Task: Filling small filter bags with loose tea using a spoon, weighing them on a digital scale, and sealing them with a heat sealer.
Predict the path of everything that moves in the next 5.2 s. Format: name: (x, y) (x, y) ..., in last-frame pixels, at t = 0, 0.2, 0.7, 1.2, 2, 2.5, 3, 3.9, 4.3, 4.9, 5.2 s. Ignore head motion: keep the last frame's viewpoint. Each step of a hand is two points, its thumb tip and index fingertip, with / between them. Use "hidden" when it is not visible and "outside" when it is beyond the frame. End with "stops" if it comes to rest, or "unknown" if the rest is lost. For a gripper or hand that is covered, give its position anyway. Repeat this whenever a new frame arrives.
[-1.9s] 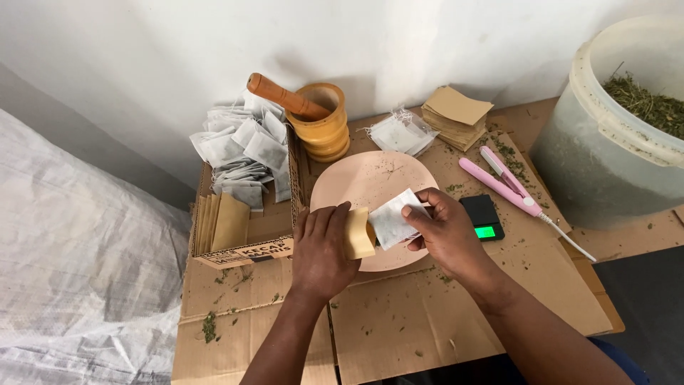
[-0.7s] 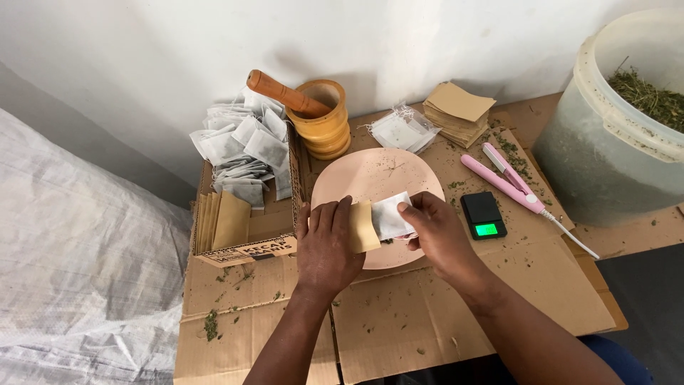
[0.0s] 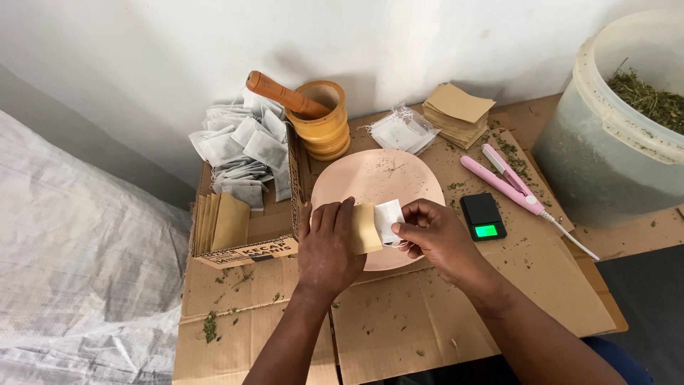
brown kraft paper pouch: (364, 229) (366, 231) (364, 230) (367, 232) (368, 233) (369, 234) (372, 237) (371, 241) (376, 249) (380, 258) (381, 261)
left hand: (354, 253)/(349, 201) (356, 252)/(353, 202) (355, 252)/(351, 202) (358, 256)/(354, 204) (359, 256)/(358, 203) (365, 259)/(361, 204) (369, 263)/(366, 207) (374, 267)/(373, 214) (381, 277)/(386, 223) (379, 282)/(399, 234) (377, 279)/(404, 239)
right hand: (392, 226)/(397, 222) (389, 227)/(396, 222) (385, 239)/(393, 226) (387, 230)/(391, 223) (398, 225)/(399, 217) (390, 243)/(385, 235) (390, 237)/(387, 232) (391, 256)/(378, 253) (388, 265)/(394, 262) (401, 264)/(409, 268) (398, 264)/(404, 268)

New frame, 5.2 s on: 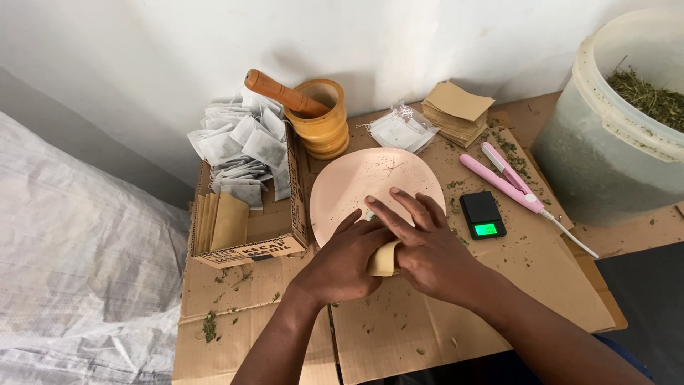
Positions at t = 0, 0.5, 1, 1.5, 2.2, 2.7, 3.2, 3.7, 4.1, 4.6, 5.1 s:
brown kraft paper pouch: (382, 260) (378, 231) (360, 236) (357, 245) (343, 239) (337, 237) (339, 237) (363, 222) (380, 238) (375, 256) (373, 256)
left hand: (377, 278)/(405, 238) (356, 249)/(364, 194) (331, 223)/(327, 187) (315, 221)/(320, 196) (290, 223)/(307, 195) (289, 225)/(300, 197) (296, 223)/(300, 201) (339, 232)/(322, 203) (354, 244)/(341, 213) (365, 223)/(367, 225) (353, 222)/(360, 230)
right hand: (399, 262)/(404, 267) (410, 237)/(422, 242) (390, 250)/(396, 255) (386, 262)/(379, 262) (380, 257)/(382, 257) (395, 245)/(390, 234) (371, 268)/(354, 261) (397, 225)/(399, 222) (392, 215)/(399, 191) (386, 225)/(390, 206) (389, 223)/(398, 206)

